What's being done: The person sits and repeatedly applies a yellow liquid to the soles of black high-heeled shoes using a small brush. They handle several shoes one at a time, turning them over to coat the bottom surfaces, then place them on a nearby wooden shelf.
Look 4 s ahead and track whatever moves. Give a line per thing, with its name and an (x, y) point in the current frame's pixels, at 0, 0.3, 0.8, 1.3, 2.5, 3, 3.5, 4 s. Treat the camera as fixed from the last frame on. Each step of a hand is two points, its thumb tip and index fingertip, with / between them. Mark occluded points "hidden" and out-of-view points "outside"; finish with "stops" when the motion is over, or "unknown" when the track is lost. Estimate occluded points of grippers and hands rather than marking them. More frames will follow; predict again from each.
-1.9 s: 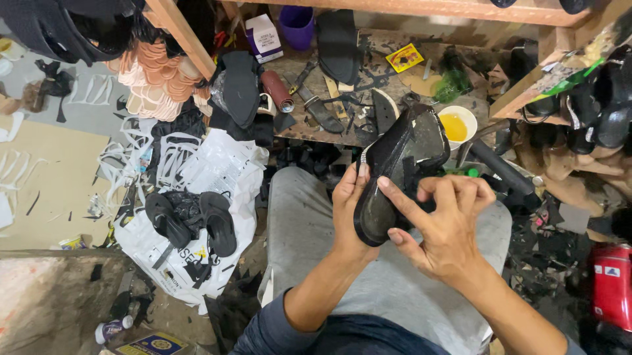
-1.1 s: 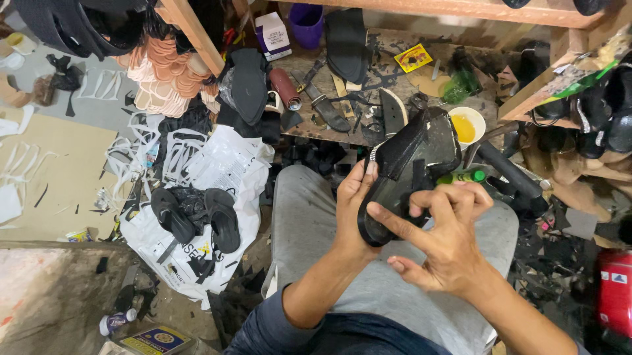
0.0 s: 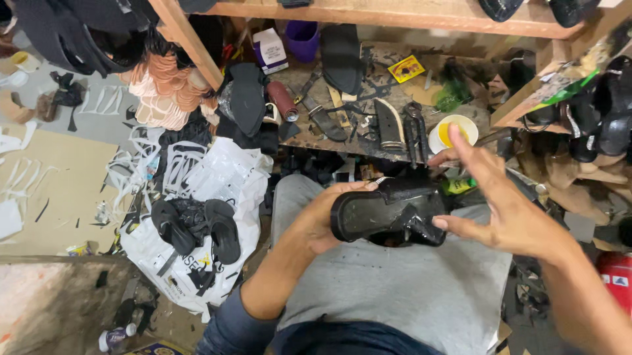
black pointed shoe with rhinestone strap: (390, 212) (390, 181) (352, 209) (370, 240) (378, 241) (374, 241) (366, 230) (359, 228)
left hand: (367, 185)/(382, 187) (320, 175)/(368, 161) (321, 167)/(339, 154) (348, 195)/(367, 191) (359, 196)/(376, 190) (355, 198)/(370, 191) (350, 184)/(368, 180) (347, 187)/(359, 173)
right hand: (434, 232)/(437, 140) (428, 225)/(440, 135) (434, 182)/(436, 147) (442, 143)/(452, 145) (429, 206)/(381, 192) (425, 209)/(376, 206) (417, 214)/(375, 193) (448, 143)/(449, 126)

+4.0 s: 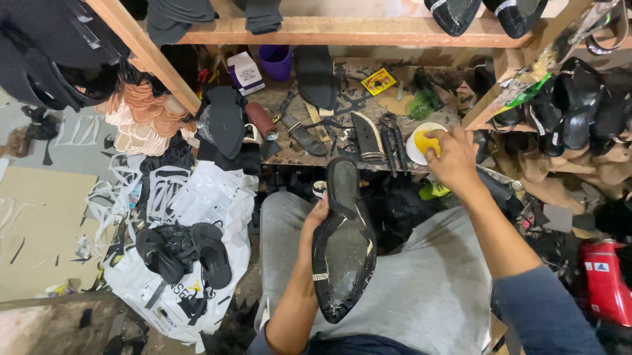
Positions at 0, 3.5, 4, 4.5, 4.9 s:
black pointed shoe with rhinestone strap: (344, 242) outside stops
black pointed shoe with rhinestone strap: hidden hidden (413, 232) (351, 219) (342, 229)
right hand: (423, 150)/(422, 134) (402, 228)/(477, 181) (379, 274)/(518, 230) (435, 181)/(477, 144) (414, 157)/(424, 148)

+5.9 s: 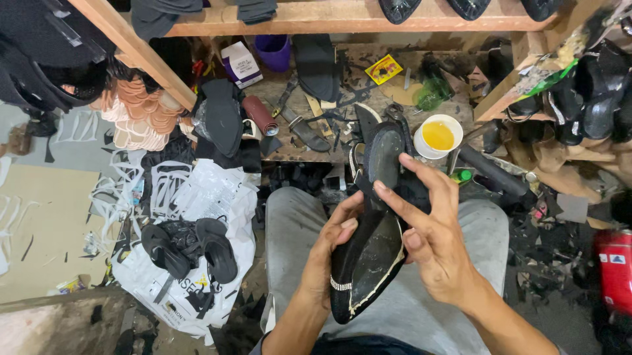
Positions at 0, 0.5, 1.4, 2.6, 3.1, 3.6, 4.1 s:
left hand: (345, 222)/(365, 195) (340, 223)/(361, 198) (332, 230)/(359, 202) (342, 234)/(359, 199) (334, 224)/(356, 209) (337, 217)/(369, 208) (351, 213)/(365, 214)
right hand: (413, 234)/(381, 188) (388, 234)/(375, 185) (396, 244)/(380, 201) (391, 255)/(381, 218) (421, 230)/(410, 201) (425, 145)/(438, 142) (421, 248)/(393, 197)

